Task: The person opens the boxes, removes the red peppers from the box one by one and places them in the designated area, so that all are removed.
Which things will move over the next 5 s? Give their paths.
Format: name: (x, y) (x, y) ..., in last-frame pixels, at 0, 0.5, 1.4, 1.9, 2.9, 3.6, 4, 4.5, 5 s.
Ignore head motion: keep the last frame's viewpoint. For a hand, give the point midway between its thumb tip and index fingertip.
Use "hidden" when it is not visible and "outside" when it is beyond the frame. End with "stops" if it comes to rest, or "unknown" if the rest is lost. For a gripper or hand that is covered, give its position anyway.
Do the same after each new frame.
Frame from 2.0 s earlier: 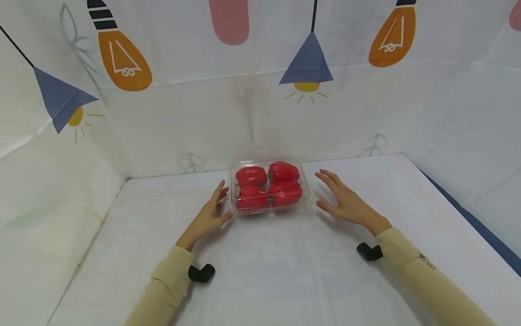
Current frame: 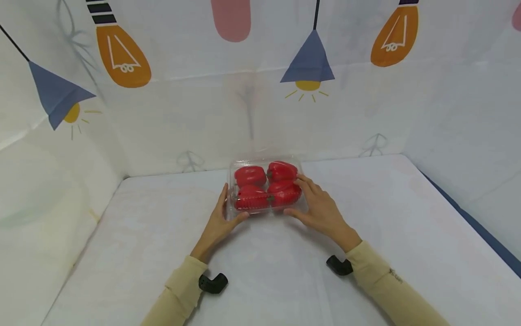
right hand: (292, 198) (290, 197) (293, 197) (292, 196) (295, 196) (298, 198) (298, 199) (300, 198) (302, 194)

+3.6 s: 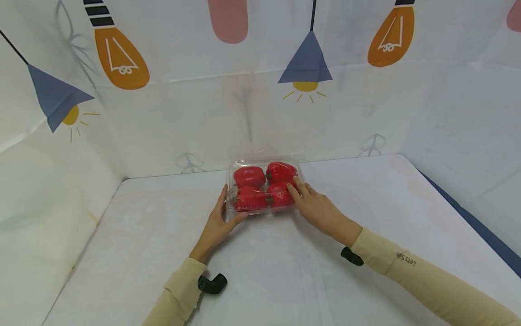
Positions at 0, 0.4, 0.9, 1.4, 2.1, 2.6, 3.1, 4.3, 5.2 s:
clear plastic clamshell box: (265, 186) (266, 186) (266, 186) (265, 184) (266, 181) (266, 176) (264, 173) (267, 175) (267, 178)
left hand: (234, 201) (234, 201) (234, 201) (235, 201) (235, 201) (235, 201) (236, 200) (231, 182) (231, 188)
right hand: (297, 198) (297, 199) (299, 198) (300, 194) (307, 169) (307, 147) (303, 138) (306, 158) (287, 206)

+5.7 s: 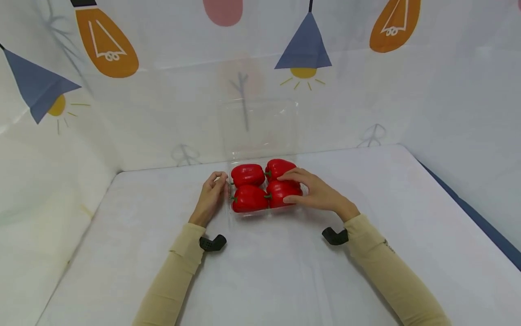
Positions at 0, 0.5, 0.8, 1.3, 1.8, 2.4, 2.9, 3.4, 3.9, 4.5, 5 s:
red bell pepper: (283, 193) (284, 193) (284, 193) (285, 192) (286, 187) (288, 181) (291, 175) (294, 169) (297, 166) (305, 158) (310, 156)
right hand: (283, 192) (283, 194) (283, 193) (286, 188) (292, 180) (298, 174) (302, 169) (306, 164) (310, 161) (318, 153) (322, 152)

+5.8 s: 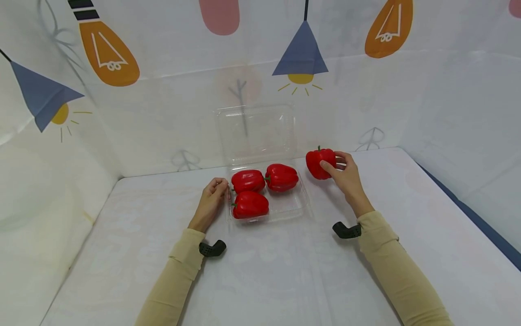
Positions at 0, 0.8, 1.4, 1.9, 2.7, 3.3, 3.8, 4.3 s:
right hand: (332, 157) (333, 161) (328, 164) (325, 166) (324, 169) (324, 170) (322, 167) (313, 165)

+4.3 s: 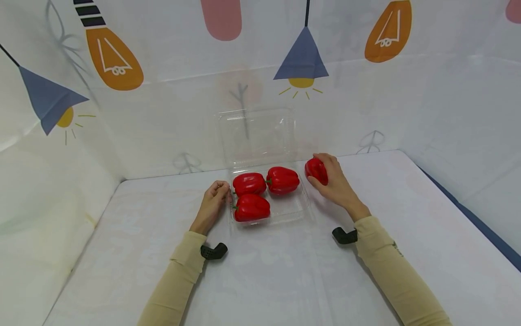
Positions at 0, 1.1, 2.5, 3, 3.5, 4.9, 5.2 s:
red bell pepper: (282, 180) (282, 180) (282, 181) (284, 181) (289, 176) (306, 161) (311, 158)
right hand: (314, 168) (292, 184) (286, 185) (287, 183) (293, 176) (317, 160) (323, 157)

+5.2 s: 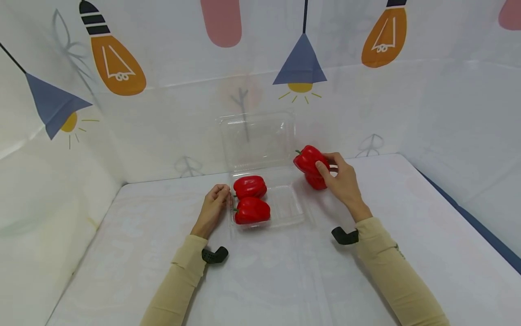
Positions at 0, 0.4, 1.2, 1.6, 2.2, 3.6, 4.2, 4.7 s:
red bell pepper: (310, 161) (319, 158) (330, 157) (337, 157) (341, 158) (341, 168) stops
right hand: (322, 160) (332, 157) (345, 156) (352, 156) (356, 157) (357, 166) stops

